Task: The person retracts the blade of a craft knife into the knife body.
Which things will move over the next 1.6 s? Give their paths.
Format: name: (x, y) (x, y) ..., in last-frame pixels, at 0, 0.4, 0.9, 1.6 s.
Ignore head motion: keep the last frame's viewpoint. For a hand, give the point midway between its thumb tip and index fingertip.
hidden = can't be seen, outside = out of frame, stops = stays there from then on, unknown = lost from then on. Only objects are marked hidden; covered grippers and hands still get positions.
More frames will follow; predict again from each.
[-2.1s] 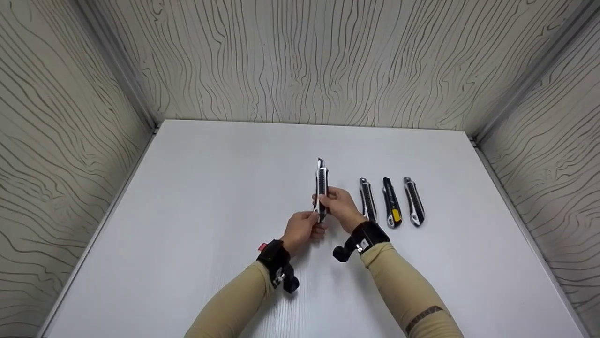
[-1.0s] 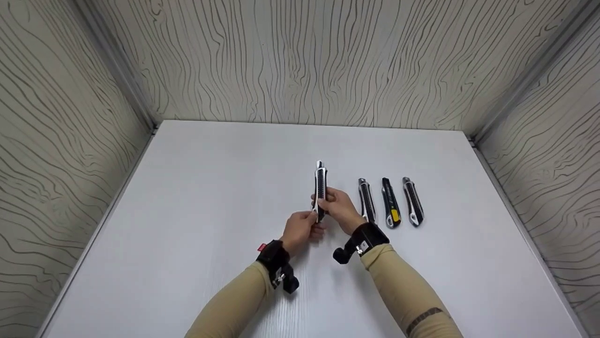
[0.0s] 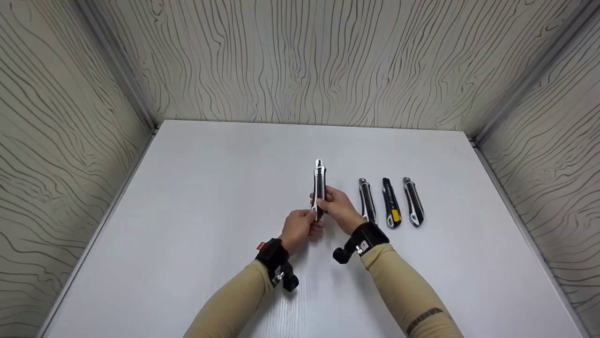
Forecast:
silver and black craft knife: (320, 189) (319, 189) (327, 194) (343, 200)
left hand: (325, 224) (326, 224) (333, 230) (347, 234)
right hand: (324, 203) (324, 204) (332, 208) (349, 212)

